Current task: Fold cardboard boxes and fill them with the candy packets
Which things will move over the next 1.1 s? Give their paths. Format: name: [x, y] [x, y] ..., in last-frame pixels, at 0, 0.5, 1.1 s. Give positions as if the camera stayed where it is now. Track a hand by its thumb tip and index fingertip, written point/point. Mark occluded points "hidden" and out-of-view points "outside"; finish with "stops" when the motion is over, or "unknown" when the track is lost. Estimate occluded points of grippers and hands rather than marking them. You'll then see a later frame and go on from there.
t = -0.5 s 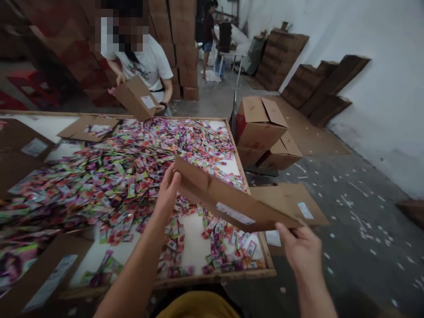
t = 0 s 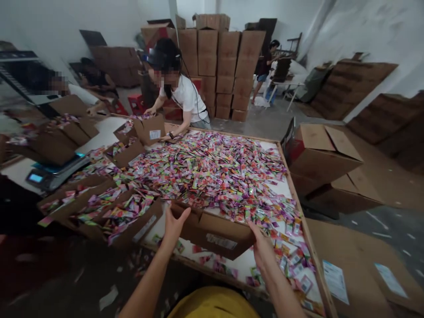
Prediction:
brown cardboard box with white label: [213, 231] [206, 239] [203, 242]
right hand: [249, 223]/[248, 222] [224, 244]/[231, 219] [217, 249]/[220, 234]

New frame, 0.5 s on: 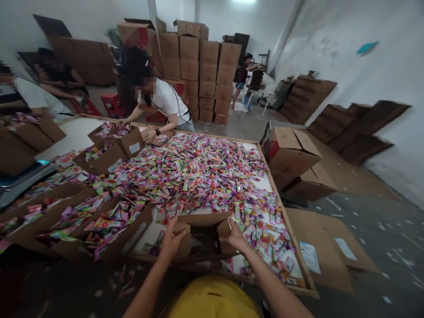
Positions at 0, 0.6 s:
left hand: [187, 228]/[183, 218] [180, 234]/[188, 230]
right hand: [221, 239]/[226, 216] [217, 243]/[217, 230]

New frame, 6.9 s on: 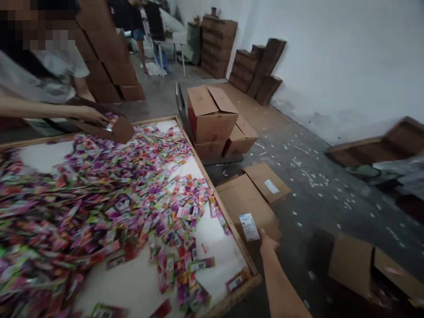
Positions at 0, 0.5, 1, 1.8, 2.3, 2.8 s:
brown cardboard box with white label: [246, 212] [281, 212] [154, 282] [108, 300] outside outside
right hand: [263, 221]/[263, 224] [308, 221]/[310, 225] [208, 254]/[206, 238] [131, 285]/[149, 255] outside outside/[132, 300]

